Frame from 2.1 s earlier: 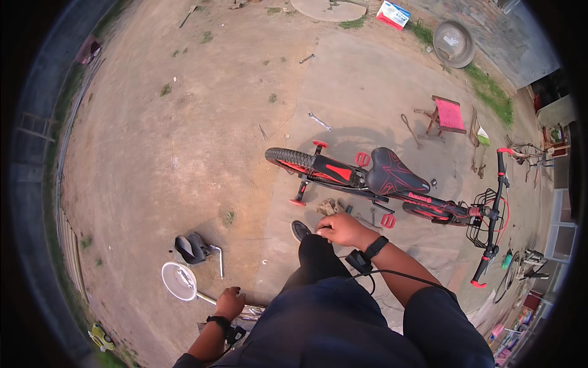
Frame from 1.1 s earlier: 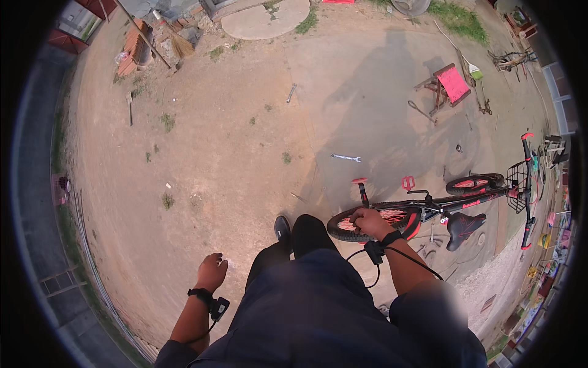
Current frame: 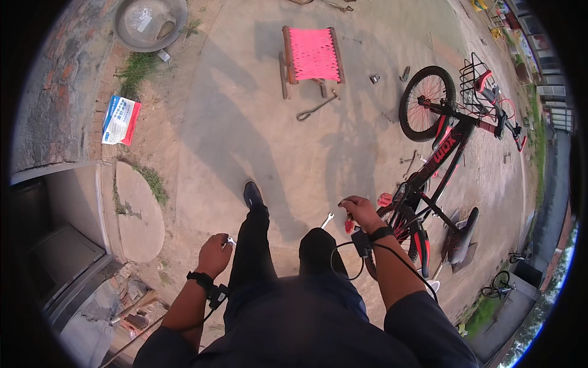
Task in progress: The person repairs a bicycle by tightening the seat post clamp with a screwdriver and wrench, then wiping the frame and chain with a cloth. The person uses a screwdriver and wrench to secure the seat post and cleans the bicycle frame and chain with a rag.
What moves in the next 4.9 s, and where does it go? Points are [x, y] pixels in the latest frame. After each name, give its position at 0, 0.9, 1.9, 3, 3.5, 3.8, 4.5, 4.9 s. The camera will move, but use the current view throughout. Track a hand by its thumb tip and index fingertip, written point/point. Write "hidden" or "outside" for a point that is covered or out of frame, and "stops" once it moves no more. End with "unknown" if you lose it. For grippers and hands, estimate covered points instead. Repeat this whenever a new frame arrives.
metal hammer with loop handle: [319, 107] [318, 110] [328, 161] [385, 319] [424, 299] [440, 288] [449, 272] [454, 259]
left hand: [229, 244]/[226, 237] [210, 234]/[207, 234] [282, 177]/[288, 192] [362, 320]/[357, 321] [405, 303]/[400, 304] [423, 291]/[419, 292] [435, 277]/[435, 278] [448, 264]/[448, 264]
right hand: [342, 203]/[340, 205] [303, 117]/[309, 128] [300, 194]/[298, 200] [371, 347]/[373, 342] [420, 327]/[418, 325] [444, 306]/[443, 304] [479, 234]/[476, 230] [458, 202]/[452, 191]

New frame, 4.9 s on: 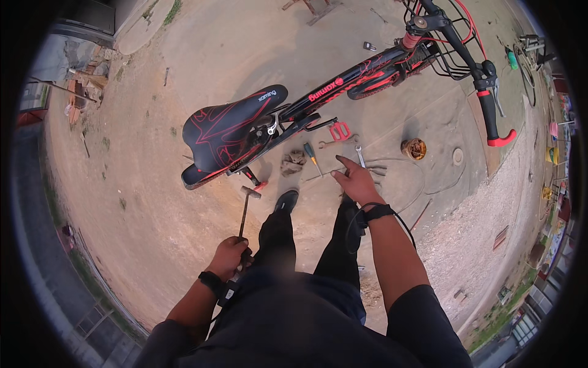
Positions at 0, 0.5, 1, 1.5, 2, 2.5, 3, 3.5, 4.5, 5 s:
metal hammer with loop handle: [243, 224] [273, 218] [307, 175] [312, 153] [317, 153] [313, 154] [301, 160] [291, 192] [293, 192] [315, 156]
left hand: [245, 242]/[248, 246] [279, 243]/[279, 243] [312, 210]/[304, 197] [315, 181]/[307, 172] [317, 183]/[310, 173] [318, 182]/[309, 173] [308, 186]/[299, 178] [301, 221]/[292, 212] [300, 221]/[293, 211] [316, 186]/[310, 174]
right hand: [333, 174]/[339, 158] [312, 132]/[309, 118] [315, 135]/[315, 127] [316, 134]/[317, 128] [317, 135]/[319, 128] [316, 134]/[317, 127] [314, 134]/[314, 125] [309, 128]/[310, 118] [312, 129]/[312, 119] [319, 136]/[319, 126]

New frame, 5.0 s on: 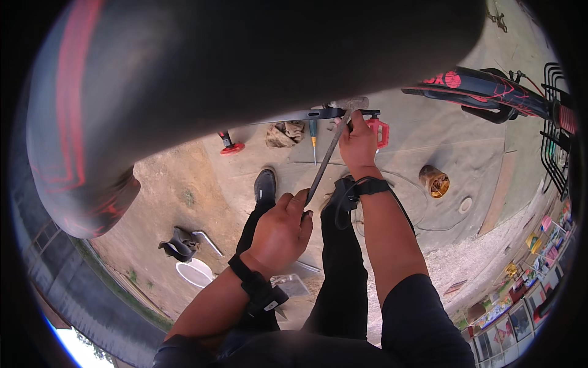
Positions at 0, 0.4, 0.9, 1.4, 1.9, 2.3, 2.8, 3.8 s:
metal hammer with loop handle: [324, 163] [322, 157] [331, 162] [288, 180] [271, 190] [270, 193] [282, 212] [285, 174]
left hand: [308, 214]/[305, 191] [306, 207]/[301, 184] [309, 210]/[305, 187] [279, 236]/[274, 214] [267, 240]/[261, 221] [265, 242]/[260, 223] [278, 239]/[274, 227] [283, 169]/[277, 163]
right hand: [339, 122]/[347, 108] [339, 120]/[347, 107] [339, 120]/[346, 108] [338, 108]/[343, 94] [336, 105]/[341, 91] [338, 107]/[343, 93] [346, 194]/[341, 185] [325, 142]/[318, 138]

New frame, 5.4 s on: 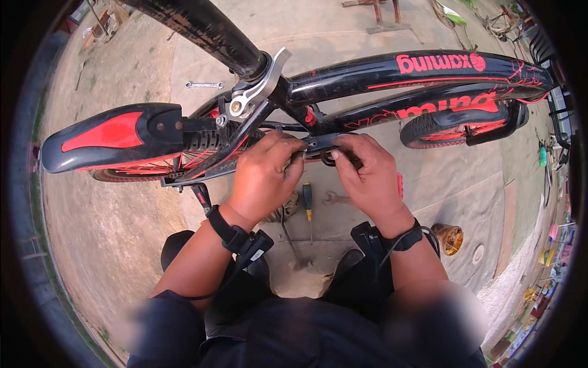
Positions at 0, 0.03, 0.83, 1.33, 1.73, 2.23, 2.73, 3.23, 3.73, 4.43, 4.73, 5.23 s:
green and yellow screwdriver: [309, 210] [309, 210] [309, 210] [309, 210] [309, 210] [309, 210] [309, 210] [309, 210] [309, 210] [309, 210] [315, 211] [324, 198]
left hand: [300, 160]/[302, 150] [301, 156]/[303, 147] [303, 149]/[304, 142] [304, 149]/[302, 144] [304, 150]/[304, 144] [303, 151]/[307, 140] [302, 150]/[300, 142] [288, 153]/[288, 141] [301, 213]/[302, 205] [309, 203]/[306, 191] [314, 203]/[310, 190] [322, 208]/[321, 192]
right hand: [335, 157]/[332, 145] [338, 153]/[336, 140] [337, 152]/[336, 140] [336, 151]/[335, 140] [335, 151]/[334, 140] [325, 149]/[327, 142] [321, 148]/[320, 141] [319, 144]/[316, 139] [322, 146]/[318, 142] stops

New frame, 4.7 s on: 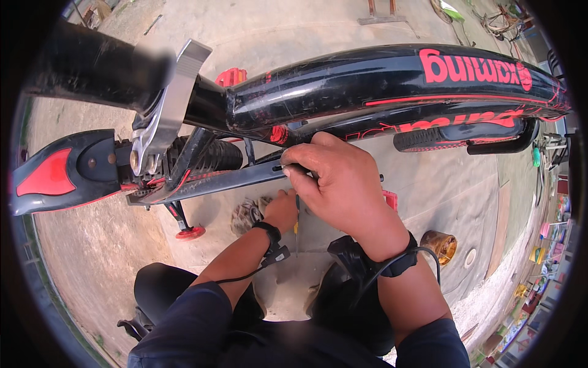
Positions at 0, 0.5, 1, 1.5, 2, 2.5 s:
green and yellow screwdriver: [296, 224] [305, 212] [247, 321] [180, 215] [198, 168] [197, 166]
left hand: [296, 210]/[292, 196] [305, 216]/[304, 199] [256, 246]/[260, 208] [193, 278]/[35, 177] [190, 202]/[32, 140] [194, 200]/[32, 140]

